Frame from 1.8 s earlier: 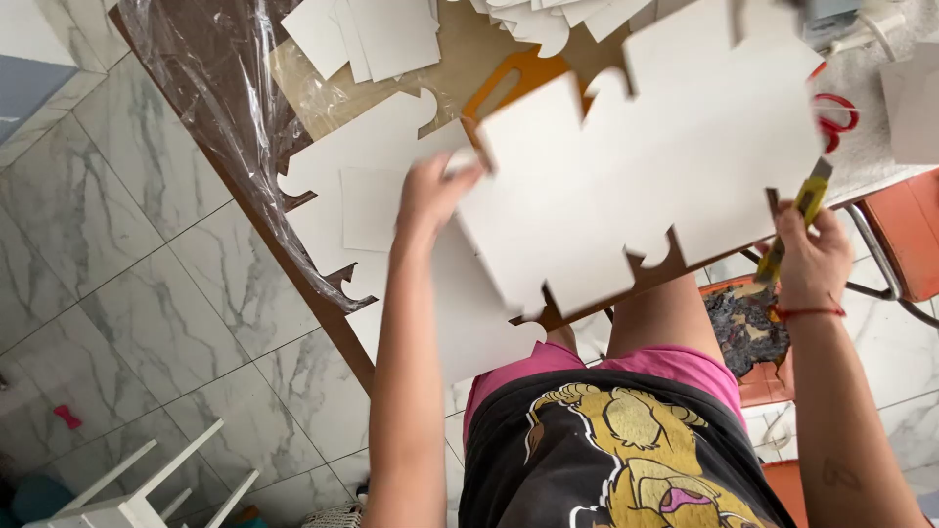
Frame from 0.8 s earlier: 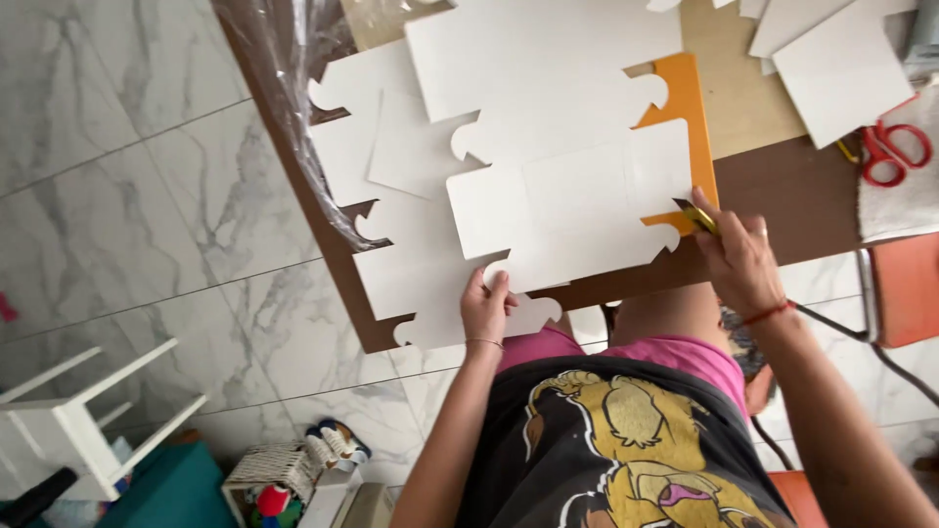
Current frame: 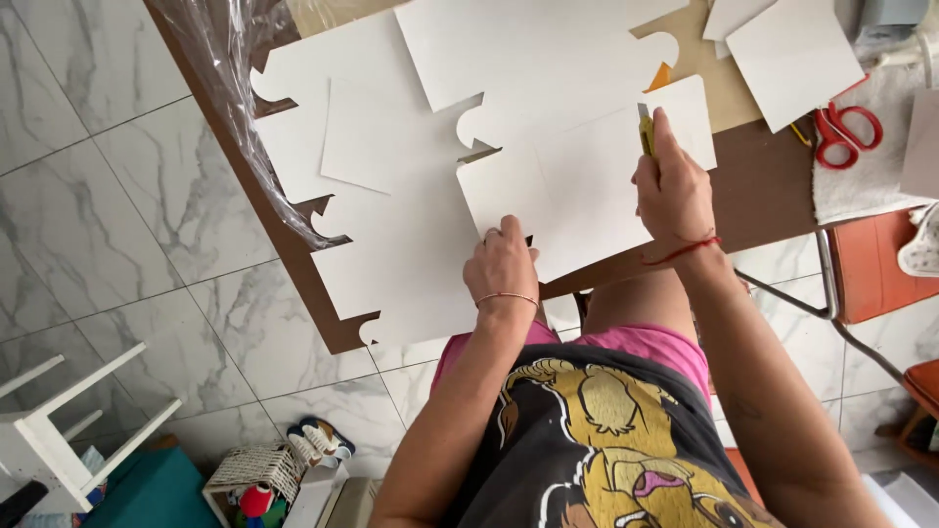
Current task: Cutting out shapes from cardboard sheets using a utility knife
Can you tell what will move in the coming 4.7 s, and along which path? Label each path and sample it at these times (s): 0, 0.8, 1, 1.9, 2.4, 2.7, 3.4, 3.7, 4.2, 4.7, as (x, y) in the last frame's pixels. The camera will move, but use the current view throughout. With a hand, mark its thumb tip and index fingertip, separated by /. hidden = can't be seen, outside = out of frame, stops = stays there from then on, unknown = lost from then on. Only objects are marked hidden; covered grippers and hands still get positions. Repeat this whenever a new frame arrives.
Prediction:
yellow utility knife: (647, 136) (642, 133) (641, 132) (643, 134) (647, 156) (649, 179) (655, 210) (656, 209) (705, 264) (737, 162)
white cardboard box blank: (565, 103) (560, 103) (560, 103) (560, 103) (560, 103) (560, 103) (560, 103) (560, 103) (552, 106) (514, 144)
left hand: (534, 254)/(515, 242) (595, 183)/(621, 141) (596, 198)/(620, 142) (596, 195)/(621, 141) (595, 187)/(623, 137) (602, 201)/(623, 137) (602, 203)/(624, 134) (601, 203)/(624, 133) (447, 64)/(398, 43) (394, 215)/(380, 197)
right hand: (650, 161)/(658, 117) (648, 157)/(645, 116) (648, 158)/(646, 116) (655, 160)/(649, 120) (648, 186)/(646, 143) (655, 206)/(654, 166) (661, 237)/(658, 200) (658, 239)/(656, 201) (700, 248)/(697, 246) (725, 173)/(724, 187)

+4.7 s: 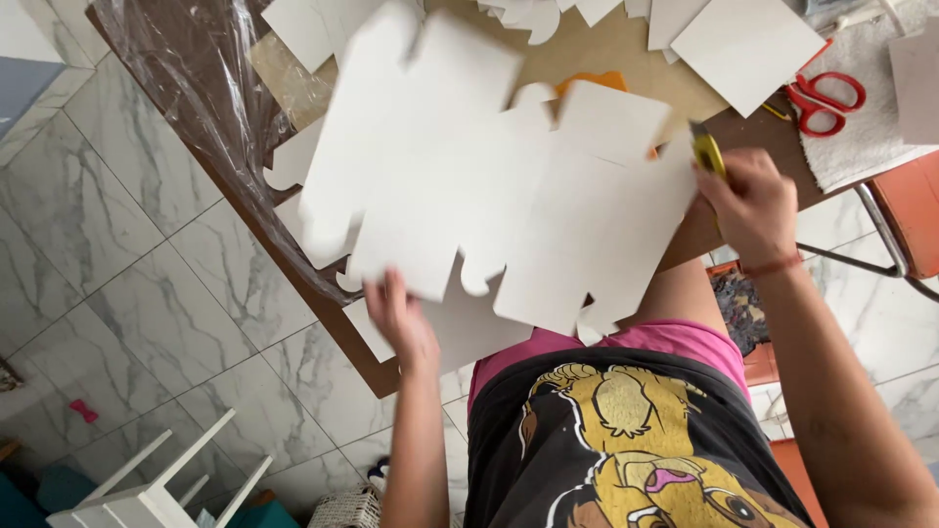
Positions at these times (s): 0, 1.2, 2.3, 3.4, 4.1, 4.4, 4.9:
yellow utility knife: (709, 155) (566, 130) (564, 133) (605, 188) (617, 206) (634, 216) (627, 176)
white cardboard box blank: (491, 183) (493, 210) (493, 210) (493, 210) (493, 210) (493, 210) (491, 218)
left hand: (392, 271)/(380, 256) (584, 202)/(554, 130) (583, 201)/(552, 129) (579, 196)/(552, 129) (583, 198)/(554, 128) (572, 198)/(551, 138) (544, 189)/(517, 189)
right hand: (698, 169)/(703, 180) (583, 149)/(560, 116) (582, 150)/(555, 121) (627, 206)/(602, 179) (642, 234)/(642, 246) (629, 238)/(623, 203) (615, 167)/(608, 170)

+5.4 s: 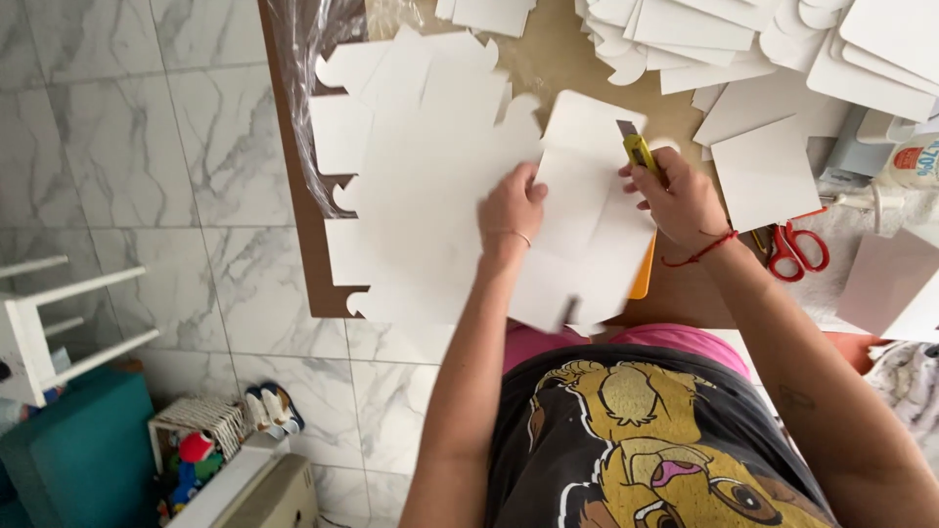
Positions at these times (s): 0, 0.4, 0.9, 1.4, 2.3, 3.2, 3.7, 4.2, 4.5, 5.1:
yellow utility knife: (641, 157) (611, 209) (593, 210) (589, 210) (619, 182) (621, 191) (606, 185) stops
white cardboard box blank: (506, 191) (515, 166) (517, 172) (517, 172) (516, 174) (508, 218) stops
left hand: (540, 185)/(537, 180) (566, 203)/(549, 204) (570, 202)/(556, 207) (567, 203)/(557, 207) (565, 210)/(553, 213) (565, 212)/(544, 157) (565, 214)/(551, 164) stops
right hand: (633, 169)/(632, 169) (615, 226)/(606, 189) (605, 229)/(593, 193) (600, 225)/(587, 193) (621, 195)/(614, 184) (623, 206)/(623, 172) (613, 203)/(611, 169) stops

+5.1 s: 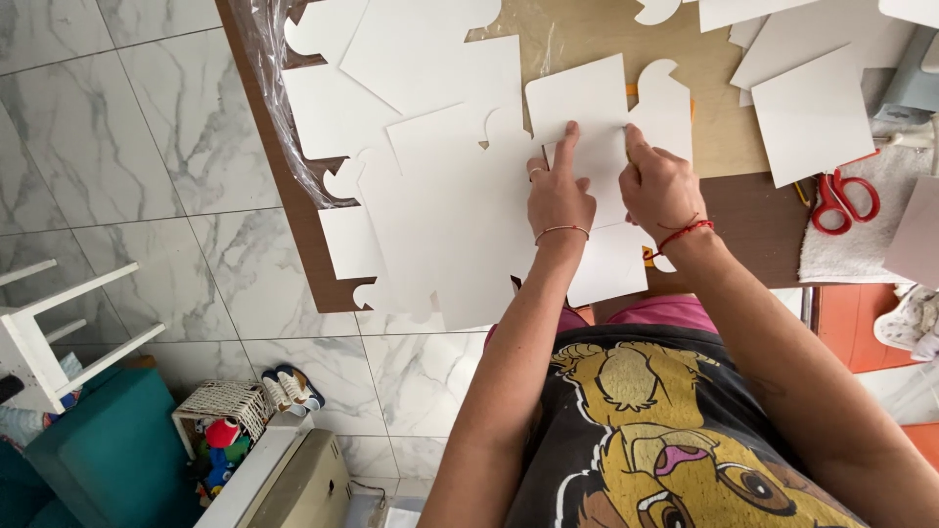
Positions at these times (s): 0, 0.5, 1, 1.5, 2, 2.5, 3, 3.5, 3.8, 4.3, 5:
yellow utility knife: (629, 145) (649, 108) (628, 102) (628, 101) (629, 123) (624, 127) (622, 126) (635, 128) (643, 116) (658, 128) (690, 135)
white cardboard box blank: (525, 197) (523, 211) (522, 223) (518, 223) (517, 222) (516, 221) (514, 221) (514, 221) (515, 221) (518, 222) (558, 191)
small white cardboard rectangle: hidden (590, 189) (588, 190) (585, 189) (585, 191) (584, 191) (582, 191) (583, 189) (580, 191) (582, 191) (589, 129)
left hand: (584, 180)/(571, 127) (589, 194)/(555, 139) (584, 195)/(552, 151) (584, 195)/(563, 186) (556, 164)/(553, 154) (555, 163)/(552, 154) (551, 163)/(550, 153) (556, 162)/(548, 151) (559, 169)/(551, 169) (568, 168)/(562, 150) (557, 120)/(552, 127)
right hand: (640, 169)/(632, 134) (643, 122)/(641, 102) (631, 116)/(625, 93) (628, 118)/(624, 93) (661, 116)/(623, 120) (668, 117)/(618, 121) (671, 115)/(616, 121) (653, 136)/(632, 126) (640, 134)/(636, 109) (653, 142)/(649, 123) (684, 149)/(689, 131)

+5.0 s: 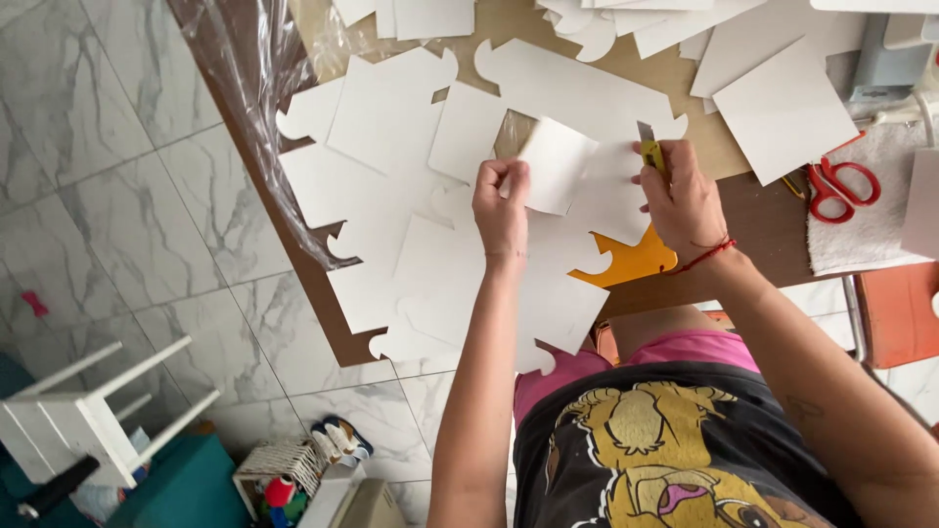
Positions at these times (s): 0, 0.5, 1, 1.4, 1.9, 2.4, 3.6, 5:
yellow utility knife: (653, 155) (679, 144) (635, 162) (629, 194) (637, 193) (691, 223) (836, 192) (757, 199)
white cardboard box blank: (536, 227) (519, 213) (542, 223) (550, 237) (546, 235) (534, 237) hidden hidden
white cardboard box blank: (374, 213) (374, 213) (374, 213) (374, 213) (374, 213) (374, 213) (374, 213) (422, 262)
small white cardboard rectangle: (555, 166) (628, 190) (549, 159) (561, 179) (488, 165) (386, 204) (483, 114) (400, 178)
left hand: (523, 163)/(520, 170) (653, 257)/(628, 174) (491, 174)/(489, 158) (521, 181)/(510, 186) (452, 179)/(446, 178) (367, 223)/(368, 228) (473, 148)/(459, 139) (354, 351)/(362, 335)
right hand: (649, 170)/(652, 151) (665, 158)/(674, 145) (629, 178)/(637, 164) (622, 203)/(635, 190) (633, 205)/(646, 187) (657, 205)/(679, 226) (828, 155)/(824, 152) (658, 208)/(644, 199)

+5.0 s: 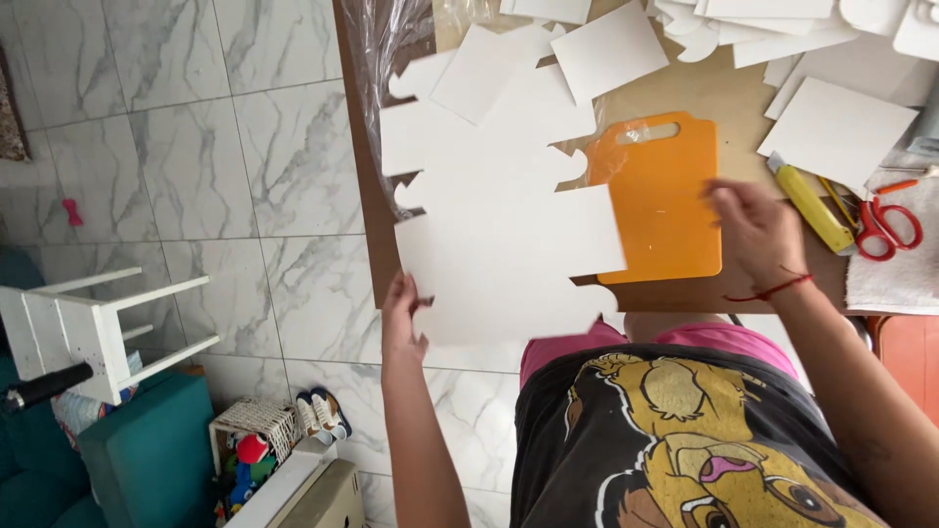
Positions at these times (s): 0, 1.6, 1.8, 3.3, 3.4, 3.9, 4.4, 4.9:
white cardboard box blank: (499, 198) (663, 248) (665, 248) (657, 252) stops
white rectangular card template: (484, 73) (699, 96) (697, 106) (654, 209) stops
yellow pencil: (839, 202) (839, 202) (839, 202) (839, 202) (839, 202) (839, 202) (801, 190) (830, 196)
left hand: (408, 275)/(414, 267) (559, 347)/(551, 315) (562, 348)/(554, 318) (600, 312)/(598, 312) (633, 316)/(629, 314) (670, 251)/(670, 210) (664, 240)/(668, 202) (665, 248)/(668, 202)
right hand: (720, 194)/(706, 187) (708, 110)/(768, 86) (714, 110)/(760, 98) (689, 190)/(688, 177) (688, 189)/(687, 177) (687, 189)/(686, 175) (777, 180)/(779, 166) (827, 201)/(850, 197)

